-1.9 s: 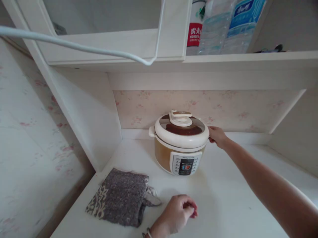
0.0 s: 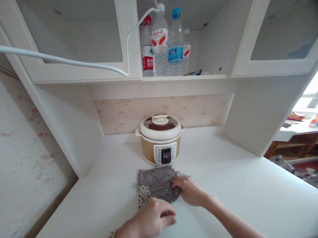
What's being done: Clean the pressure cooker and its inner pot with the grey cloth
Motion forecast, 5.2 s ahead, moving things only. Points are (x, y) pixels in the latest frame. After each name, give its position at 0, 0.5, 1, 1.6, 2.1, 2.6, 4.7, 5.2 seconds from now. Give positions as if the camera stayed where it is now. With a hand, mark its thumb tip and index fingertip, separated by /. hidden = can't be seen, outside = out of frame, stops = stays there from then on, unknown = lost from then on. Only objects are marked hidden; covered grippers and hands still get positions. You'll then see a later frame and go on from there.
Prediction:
grey patterned cloth: (159, 184) (184, 182) (184, 182) (183, 182) (183, 182) (183, 182) (192, 188) (190, 188)
white and brown pressure cooker lid: (160, 126) (163, 126) (159, 127) (159, 124) (160, 120) (161, 119) hidden (203, 145)
left hand: (176, 221)/(177, 220) (165, 120)/(164, 117) (170, 117)/(165, 115) (169, 112)/(161, 111) (170, 108)/(163, 106) (166, 109)/(161, 105) unknown
right hand: (185, 193)/(172, 190) (210, 189)/(199, 183) (210, 189)/(199, 183) (209, 186)/(199, 181) (209, 186)/(199, 181) (209, 186)/(199, 181) (209, 188)/(198, 182) (207, 186)/(197, 181)

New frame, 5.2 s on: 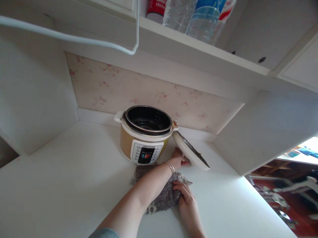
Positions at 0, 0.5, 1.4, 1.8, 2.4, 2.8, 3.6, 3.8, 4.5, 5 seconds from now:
grey patterned cloth: (162, 197) (160, 198) (151, 192) (154, 194) stops
white and brown pressure cooker lid: (191, 151) (190, 150) (187, 158) stops
gold inner pot with black interior: (149, 120) (149, 120) (149, 120) (149, 120) (148, 119) (147, 118) (145, 89) (114, 98) (59, 166) (75, 165)
left hand: (186, 151)/(187, 151) (185, 151)/(185, 150) (104, 197)/(108, 188) (104, 199)/(109, 190) (104, 194)/(109, 186) (103, 192)/(107, 184) (99, 185)/(103, 177) (75, 180)/(75, 174) outside/(9, 177) (20, 172)/(39, 164)
right hand: (182, 200)/(173, 191) (181, 200)/(172, 191) (181, 198)/(173, 188) (168, 130)/(169, 133) unknown

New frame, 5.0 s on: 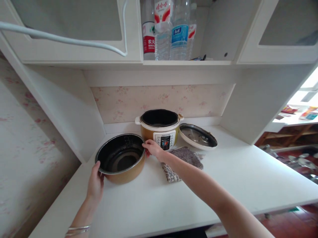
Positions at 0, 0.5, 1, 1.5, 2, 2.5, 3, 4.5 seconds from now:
grey patterned cloth: (185, 157) (185, 157) (177, 164) (175, 167) (166, 148) (109, 167) (129, 156) (115, 170)
gold inner pot with black interior: (122, 158) (123, 157) (126, 159) (126, 159) (127, 160) (128, 162) stops
left hand: (100, 162)/(104, 158) (100, 162)/(105, 159) (101, 164)/(106, 159) (101, 163)/(108, 158) (101, 163)/(109, 157) (101, 162)/(107, 159) (103, 161)/(110, 157) (103, 161)/(113, 155)
right hand: (143, 145)/(144, 146) (181, 178)/(173, 167) (188, 171)/(176, 163) (185, 175)/(174, 166) (172, 139)/(167, 127) (124, 165)/(116, 163) (135, 157)/(135, 162) (123, 175)/(115, 174)

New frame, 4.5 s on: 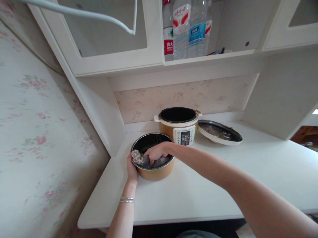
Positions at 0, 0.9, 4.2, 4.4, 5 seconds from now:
grey patterned cloth: (145, 160) (154, 157) (165, 163) (161, 149) (166, 154)
gold inner pot with black interior: (153, 156) (154, 155) (159, 157) stops
right hand: (151, 165)/(144, 165) (160, 158)/(159, 158) (172, 158)/(167, 161) (163, 153)/(161, 154) (169, 151)/(166, 151)

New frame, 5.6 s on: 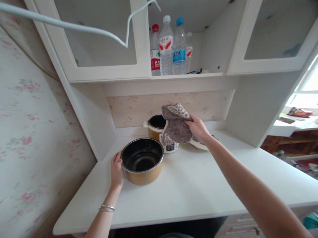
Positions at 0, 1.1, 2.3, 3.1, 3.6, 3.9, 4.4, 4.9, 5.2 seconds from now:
grey patterned cloth: (176, 126) (164, 160) (162, 159) (155, 155) (155, 153) (154, 154) (154, 154) (155, 153) (155, 157)
gold inner pot with black interior: (142, 160) (139, 157) (138, 157) (133, 152) (133, 153) (132, 149) (132, 149) (129, 155) (130, 154)
left hand: (120, 159)/(121, 151) (130, 174)/(121, 167) (122, 166)/(124, 159) (117, 152)/(120, 149) (133, 168)/(124, 165) (118, 166)/(119, 164) (118, 144)/(122, 146) (116, 159)/(118, 154) (116, 161)/(120, 155)
right hand: (186, 122)/(182, 115) (169, 154)/(169, 148) (158, 160)/(160, 152) (153, 155)/(154, 149) (152, 154)/(153, 148) (154, 154)/(154, 151) (152, 153)/(152, 149) (153, 153)/(152, 148) (150, 158)/(151, 153)

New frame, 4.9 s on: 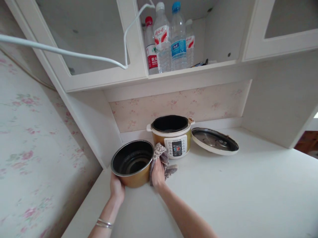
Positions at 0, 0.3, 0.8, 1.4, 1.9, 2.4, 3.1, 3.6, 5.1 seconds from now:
grey patterned cloth: (160, 159) (161, 164) (154, 164) (152, 162) (157, 160) (157, 161) stops
gold inner pot with black interior: (132, 163) (133, 162) (132, 155) (130, 152) (132, 154) (132, 154) (132, 155) (135, 156) (135, 152)
left hand: (118, 168)/(121, 162) (118, 171)/(123, 164) (142, 179)/(139, 172) (109, 155)/(111, 155) (118, 162)/(117, 164) (140, 163)/(141, 164) (112, 165)/(115, 161) (131, 167)/(133, 166) (147, 157)/(149, 153)
right hand: (158, 160)/(157, 154) (155, 166)/(156, 160) (151, 168)/(152, 160) (138, 175)/(148, 159) (148, 170)/(151, 156) (150, 171)/(150, 159) stops

